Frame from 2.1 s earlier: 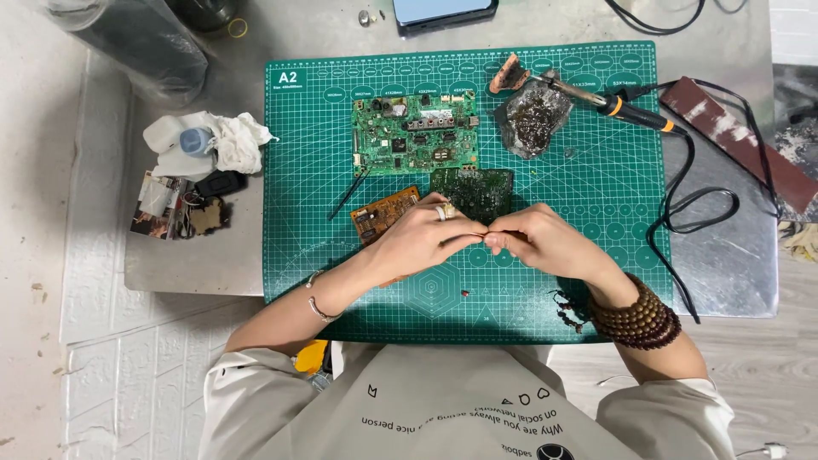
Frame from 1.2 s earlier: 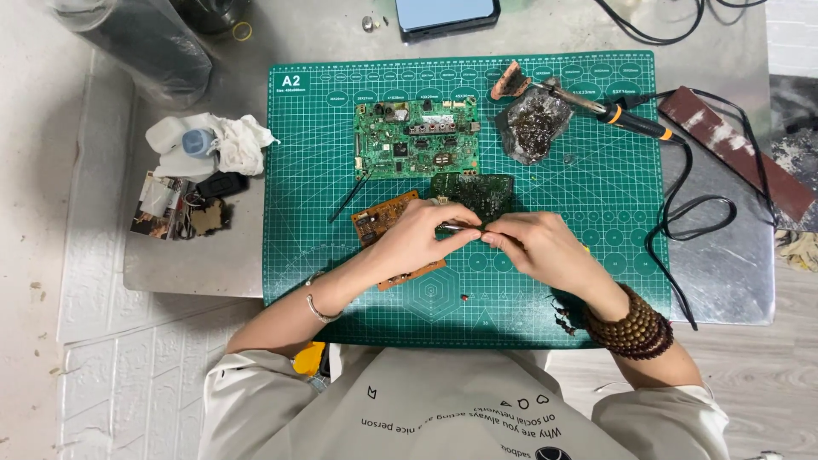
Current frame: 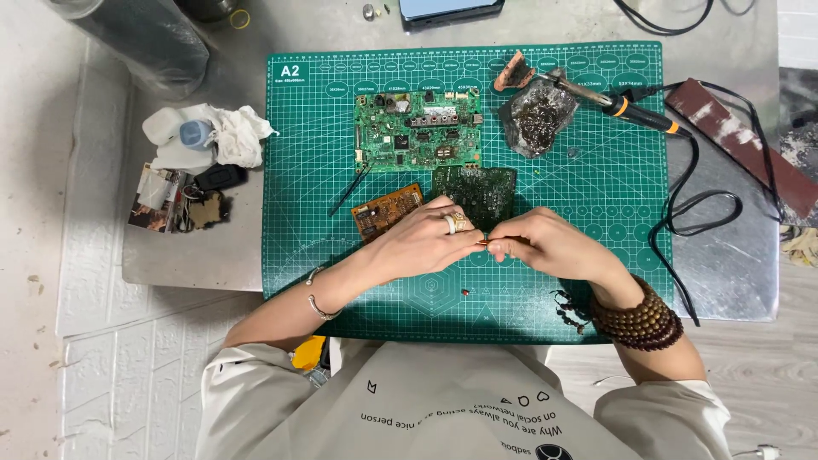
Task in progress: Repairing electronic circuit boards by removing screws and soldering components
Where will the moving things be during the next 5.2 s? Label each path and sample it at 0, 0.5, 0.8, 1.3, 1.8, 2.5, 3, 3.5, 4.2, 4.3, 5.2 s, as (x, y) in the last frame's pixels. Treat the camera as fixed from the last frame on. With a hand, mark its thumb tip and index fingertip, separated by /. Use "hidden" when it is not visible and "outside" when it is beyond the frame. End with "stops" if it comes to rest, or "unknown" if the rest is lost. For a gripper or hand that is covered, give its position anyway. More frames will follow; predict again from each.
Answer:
yellow-handled screwdriver: (504, 240) (506, 236) (511, 230) (502, 232) (500, 229) (496, 226) (502, 231) (507, 233) (505, 228) (504, 230) (509, 238)
thin copper wire: (486, 243) (484, 239) (481, 233) (479, 229) (478, 227) (478, 225) (481, 231) (486, 235) (483, 225) (482, 227) (484, 239)
left hand: (479, 249)/(480, 241) (476, 243)/(475, 236) (475, 237)/(477, 229) (476, 231)/(475, 224) (470, 228)/(475, 223) (470, 229)/(471, 221) (469, 232)/(465, 230) (469, 235)/(471, 232) (477, 228)/(479, 229) (476, 230)/(477, 229) (480, 245)/(482, 237)
right hand: (493, 247)/(495, 264) (490, 246)/(489, 256) (488, 235)/(497, 236) (488, 233)/(487, 233) (490, 233)/(484, 230) (489, 226)/(481, 227) (488, 231)/(486, 242) (492, 239)/(486, 251) (491, 228)/(488, 236) (490, 232)/(487, 238) (498, 246)/(491, 259)

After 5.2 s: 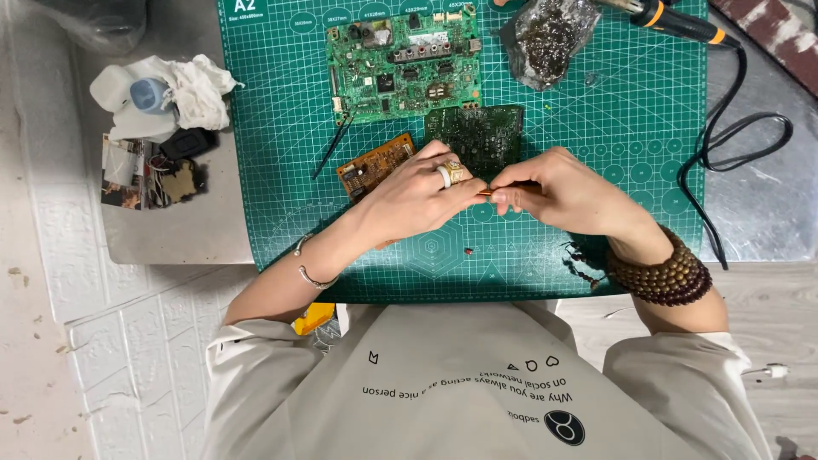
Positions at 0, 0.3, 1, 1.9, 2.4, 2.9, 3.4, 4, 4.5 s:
yellow-handled screwdriver: (514, 190) (514, 187) (513, 185) (513, 182) (519, 178) (509, 190) (507, 188) (519, 181) (536, 173)
thin copper wire: (486, 193) (488, 190) (487, 190) (486, 186) (478, 176) hidden hidden (455, 178) (441, 170)
left hand: (481, 200)/(483, 190) (481, 197)/(483, 186) (477, 195)/(478, 186) (478, 186)/(478, 179) (473, 182)/(475, 171) (482, 196)/(492, 187) (483, 194)/(491, 188) (467, 187)/(476, 179) (454, 180)/(462, 170)
right hand: (501, 200)/(494, 215) (500, 192)/(489, 207) (500, 194)/(489, 210) (493, 189)/(490, 200) (513, 195)/(502, 185) (503, 206)/(487, 197) (502, 204)/(486, 195) (515, 197)/(496, 183) (539, 192)/(519, 174)

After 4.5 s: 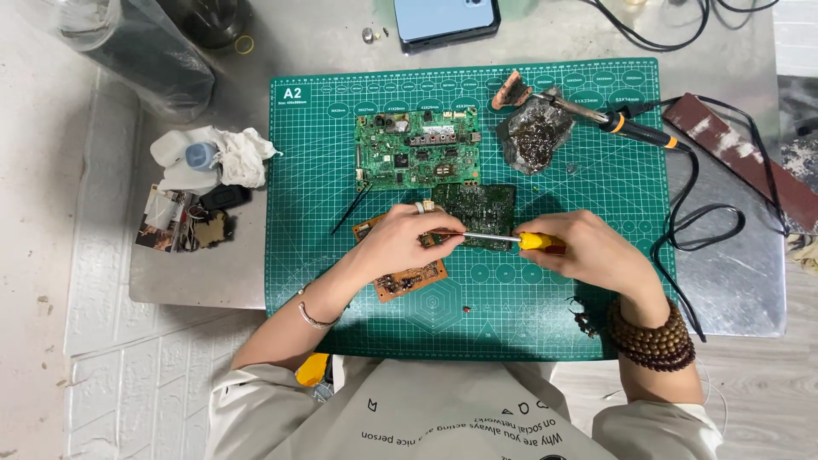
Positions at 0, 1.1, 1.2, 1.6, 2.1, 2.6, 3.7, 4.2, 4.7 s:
yellow-handled screwdriver: (528, 240) (667, 159) (684, 136) (644, 81) (633, 63) stops
black and orange soldering iron: (622, 126) (622, 126) (622, 126) (622, 126) (622, 126) (630, 127) (579, 158) (561, 188) (566, 204)
thin copper wire: (446, 233) (425, 207) (426, 207) (423, 207) (417, 201) (418, 202) hidden hidden hidden
left hand: (457, 242)/(464, 234) (446, 212)/(461, 192) (448, 212)/(463, 192) (447, 206)/(465, 194) (418, 172)/(447, 165) (421, 181)/(445, 165) (443, 213)/(446, 195) (448, 227)/(446, 210) (448, 222)/(445, 210)
right hand: (531, 257)/(513, 241) (653, 163)/(655, 153) (666, 137)/(679, 117) (637, 88)/(638, 67) (653, 115)/(656, 92) (638, 147)/(640, 110) (599, 144)/(600, 152) (561, 187)/(561, 187) (544, 197)/(535, 199)

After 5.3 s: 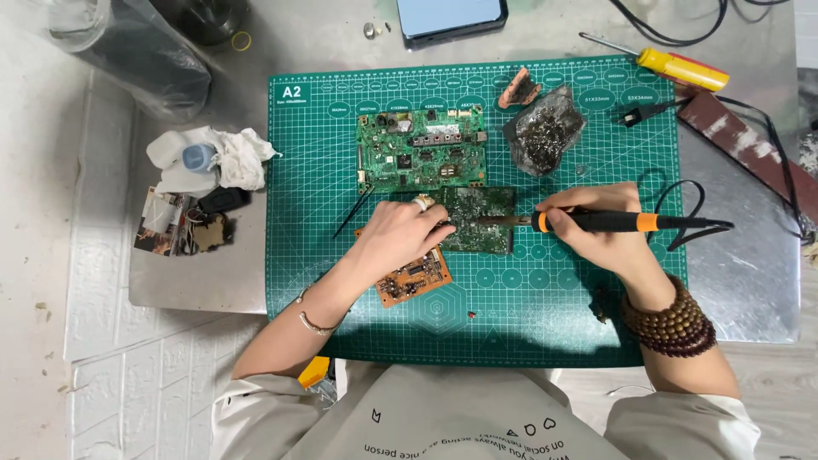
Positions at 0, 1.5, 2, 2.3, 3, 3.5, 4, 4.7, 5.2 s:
black and orange soldering iron: (575, 221) (586, 215) (589, 210) (607, 204) (607, 204) (609, 205) (563, 221) (571, 226) (568, 230)
left hand: (449, 226)/(442, 220) (451, 225)/(437, 219) (449, 225)/(439, 220) (451, 225)/(437, 220) (449, 226)/(437, 220) (449, 228)/(438, 222) (441, 212)/(433, 210) (443, 219)/(433, 214) (446, 231)/(434, 217)
right hand: (550, 211)/(540, 215) (559, 199)/(548, 203) (563, 200)/(555, 204) (584, 186)/(572, 191) (582, 188)/(572, 194) (586, 189)/(575, 192) (535, 212)/(530, 206) (542, 211)/(542, 213) (542, 216)/(540, 216)

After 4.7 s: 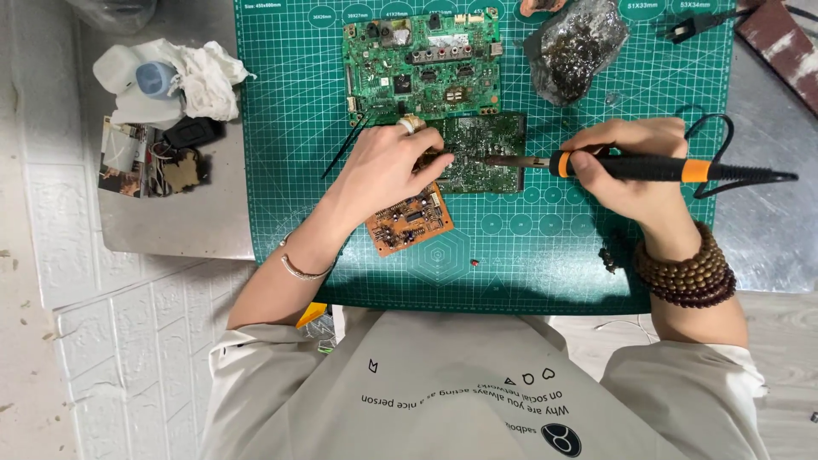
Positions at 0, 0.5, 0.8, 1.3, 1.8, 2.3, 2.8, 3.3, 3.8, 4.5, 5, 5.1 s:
black and orange soldering iron: (601, 165) (597, 169) (595, 168) (597, 169) (597, 173) (599, 174) (596, 169) (595, 179) (590, 185) (599, 165) (600, 161) (602, 159)
right hand: (570, 146)/(567, 148) (569, 151)/(565, 151) (569, 150)/(564, 152) (570, 149)/(562, 150) (566, 160)/(565, 159) (568, 157)/(565, 156) (569, 150)/(563, 151) (566, 159)/(562, 160) (563, 164)/(560, 168) (572, 144)/(566, 147) stops

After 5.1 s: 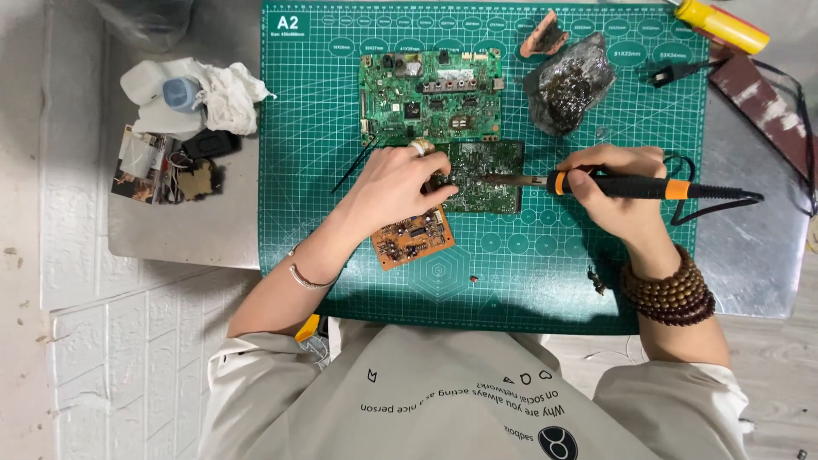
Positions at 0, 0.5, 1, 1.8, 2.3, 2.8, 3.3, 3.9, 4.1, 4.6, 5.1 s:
black and orange soldering iron: (593, 184) (593, 187) (593, 193) (620, 188) (605, 202) (608, 204) (631, 186) (641, 167) (600, 170) (622, 178) (625, 177)
small dark green circuit board: (478, 176) (476, 177) (476, 180) (483, 200) (484, 200) (483, 197) (483, 194) (521, 201) (507, 196) (492, 194) (484, 194)
left hand: (457, 189)/(445, 173) (453, 187)/(446, 182) (458, 196)/(444, 186) (471, 229)/(456, 218) (472, 192)/(480, 176) (470, 182)/(477, 170) (472, 184)/(482, 159) (481, 190)/(464, 179) (482, 202)/(466, 195) (472, 202)/(470, 183) (469, 202)/(464, 184)
right hand: (569, 166)/(562, 169) (566, 169)/(562, 171) (567, 174)/(561, 177) (595, 164)/(581, 170) (574, 185)/(569, 187) (575, 186)/(576, 193) (602, 165)/(594, 168) (619, 142)/(608, 150) (571, 155)/(564, 155) (596, 157)/(588, 169) (596, 155)/(585, 164)

